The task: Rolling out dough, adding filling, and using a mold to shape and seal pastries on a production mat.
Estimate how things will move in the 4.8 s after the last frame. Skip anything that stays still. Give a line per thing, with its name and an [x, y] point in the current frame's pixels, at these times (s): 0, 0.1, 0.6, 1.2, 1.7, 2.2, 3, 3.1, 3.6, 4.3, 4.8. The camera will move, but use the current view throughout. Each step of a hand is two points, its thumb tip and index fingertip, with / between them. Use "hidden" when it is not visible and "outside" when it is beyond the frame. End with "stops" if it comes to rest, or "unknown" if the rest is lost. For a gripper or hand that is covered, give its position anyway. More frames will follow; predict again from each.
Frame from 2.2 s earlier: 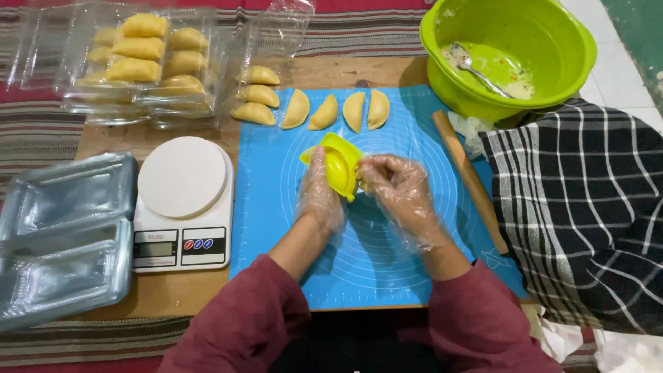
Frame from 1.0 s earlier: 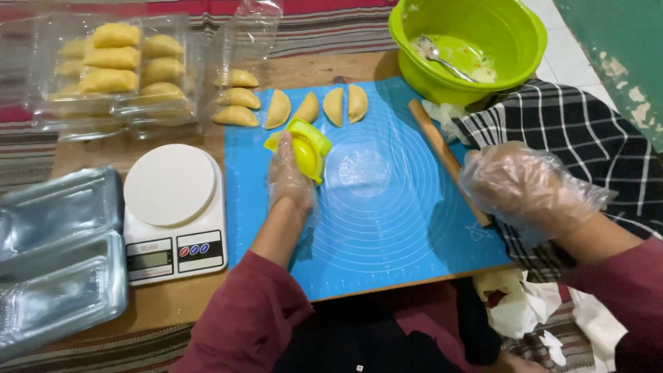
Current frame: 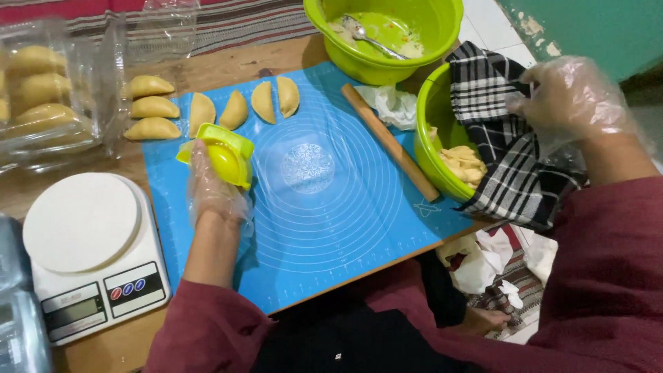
lime green dumpling mold: [226, 155] [225, 154] [217, 154] [263, 153] [269, 157] [277, 166] [285, 163] [293, 164] [287, 168] [267, 163] [271, 164]
black and white checked cloth: [508, 140] [501, 139] [473, 164] [481, 134] stops
left hand: [196, 141]/[206, 137] [195, 142]/[206, 139] [188, 139]/[199, 143] [257, 122]/[249, 127] [279, 129]/[267, 131] [278, 135]/[271, 134] [259, 163]/[280, 130] [273, 174]/[289, 133] [290, 176]/[287, 130] [290, 156]/[277, 145] [294, 160]/[267, 149]
right hand: [504, 107]/[517, 95] [508, 122]/[530, 102] [412, 95]/[413, 81] [286, 152]/[278, 143] [272, 158]/[284, 154] [276, 153]/[285, 150] [321, 129]/[324, 118] [328, 113]/[324, 119] [309, 126]/[308, 113] [271, 156]/[271, 133] [266, 156]/[267, 139]

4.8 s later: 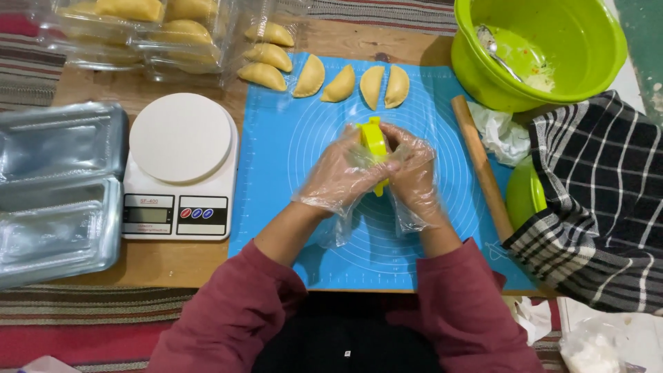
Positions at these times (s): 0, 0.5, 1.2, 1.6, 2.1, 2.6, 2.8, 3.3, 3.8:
lime green dumpling mold: [374, 150] [362, 148] [353, 139] [346, 135] [337, 123] [341, 126] [344, 130] [346, 157] [371, 172]
half-moon crimped pastry: hidden [391, 140] [414, 145] [443, 121] [416, 78] [421, 84] stops
left hand: [413, 155]/[376, 133] [383, 140]/[363, 127] [349, 127]/[346, 119] [328, 117]/[328, 113] [307, 105]/[314, 103] [313, 108]/[318, 106] [321, 108]/[328, 109] [329, 113]/[331, 132] [355, 159]/[348, 152]
right hand: [368, 140]/[375, 123] [400, 141]/[398, 132] [432, 128]/[404, 119] [431, 114]/[444, 98] [416, 75]/[419, 58] [426, 61]/[440, 57] [427, 67]/[429, 60] [375, 157]/[370, 134] [394, 164]/[393, 148]

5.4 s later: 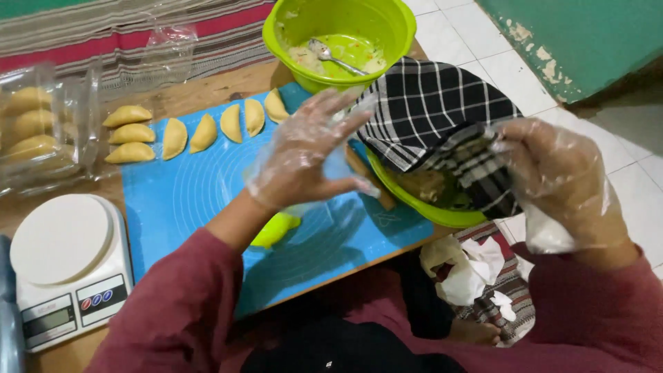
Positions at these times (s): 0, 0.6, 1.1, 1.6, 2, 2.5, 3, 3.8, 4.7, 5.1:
black and white checked cloth: [445, 119] [465, 116] [470, 112] [448, 111] stops
large lump of dough: [423, 184] [423, 184] [423, 184] [423, 184] [413, 179] [414, 177] [417, 172] [427, 181] [432, 175] [439, 176]
left hand: [374, 187]/[373, 109] [404, 65]/[370, 85] [358, 67]/[349, 69] [393, 147]/[395, 108] [403, 196]/[396, 177] [391, 170]/[388, 182] [398, 173]/[392, 179] [429, 202]/[422, 143] [422, 179]/[410, 189] [412, 181]/[407, 191]
right hand: [508, 135]/[500, 128] [575, 48]/[573, 67] [573, 165]/[573, 148] [445, 191]/[435, 172] [414, 194]/[414, 182] [423, 182]/[409, 176] [427, 176]/[418, 160] [436, 183]/[426, 175] [466, 168]/[446, 152] [475, 152]/[470, 147]

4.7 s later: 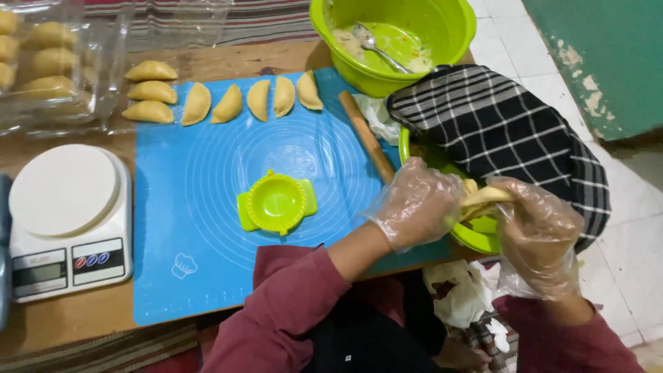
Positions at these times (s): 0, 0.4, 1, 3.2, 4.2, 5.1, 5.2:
small piece of dough: hidden [531, 190] [521, 207] hidden hidden hidden hidden
left hand: [461, 201]/[445, 209] [449, 201]/[441, 211] [445, 203]/[445, 211] [67, 321]/[21, 294] [132, 283]/[105, 301] [88, 274]/[43, 262] [91, 271]/[40, 261]
right hand: [517, 201]/[499, 180] [531, 186]/[527, 178] [517, 224]/[504, 201] unknown

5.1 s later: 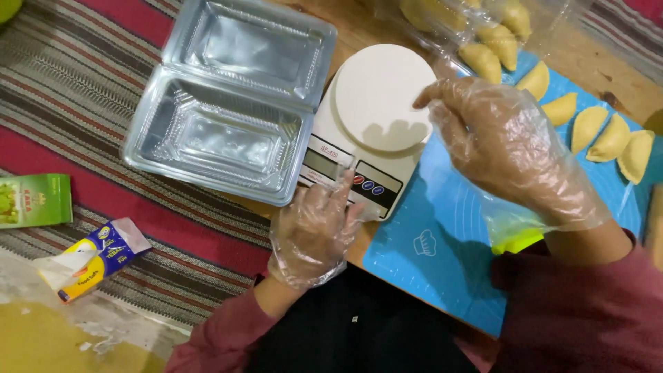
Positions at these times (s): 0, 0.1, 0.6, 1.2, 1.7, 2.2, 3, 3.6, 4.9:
small piece of dough: hidden hidden hidden [441, 119] [439, 120] hidden hidden [418, 92] [445, 217]
left hand: [361, 201]/[347, 170] [369, 202]/[353, 171] [383, 206]/[360, 166] [393, 214]/[373, 182] [388, 208]/[369, 178] [382, 217]/[369, 187] [377, 226]/[381, 203] [389, 222]/[385, 210] [461, 213]/[458, 188]
right hand: [437, 106]/[423, 102] [430, 112]/[418, 106] [423, 125]/[412, 111] [425, 124]/[417, 110] [421, 132]/[418, 106] [421, 103]/[420, 96] [416, 80]/[429, 85] [448, 59]/[467, 61] [566, 287]/[578, 264]

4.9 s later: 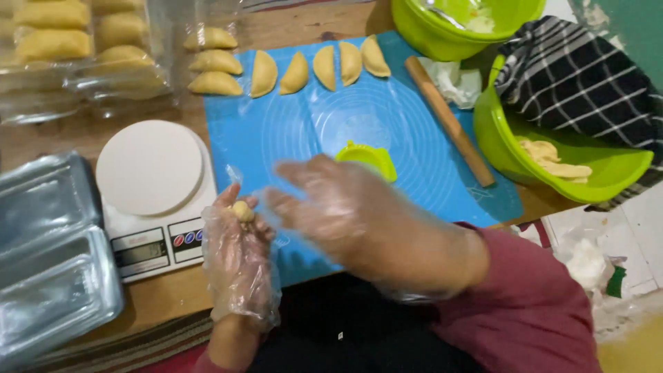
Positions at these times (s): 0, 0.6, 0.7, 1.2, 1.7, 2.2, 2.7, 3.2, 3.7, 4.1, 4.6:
large lump of dough: [547, 159] [548, 161] [546, 160] [539, 154] [550, 157] [564, 163] [578, 169] [559, 164] [559, 164] [559, 164] hidden
small piece of dough: [242, 211] [369, 148] [375, 144] [360, 147] [362, 146] hidden hidden hidden hidden [308, 181] [151, 167]
left hand: [225, 206]/[234, 185] [386, 143]/[388, 132] [391, 141]/[394, 131] [376, 135]/[382, 128] [380, 136]/[384, 132] [621, 182]/[588, 170] [583, 179]/[558, 176] [656, 92]/[628, 101] [421, 127]/[443, 124] [292, 166]/[307, 133] [269, 240]/[293, 223]
right hand: [291, 205]/[277, 186] [558, 175]/[562, 173] [553, 177]/[564, 170] [557, 165]/[543, 164] [551, 164]/[580, 173] [567, 164]/[567, 165] [581, 167]/[585, 161] [661, 140]/[659, 127] [459, 173]/[429, 154] [314, 188]/[290, 173] [137, 180]/[131, 166]

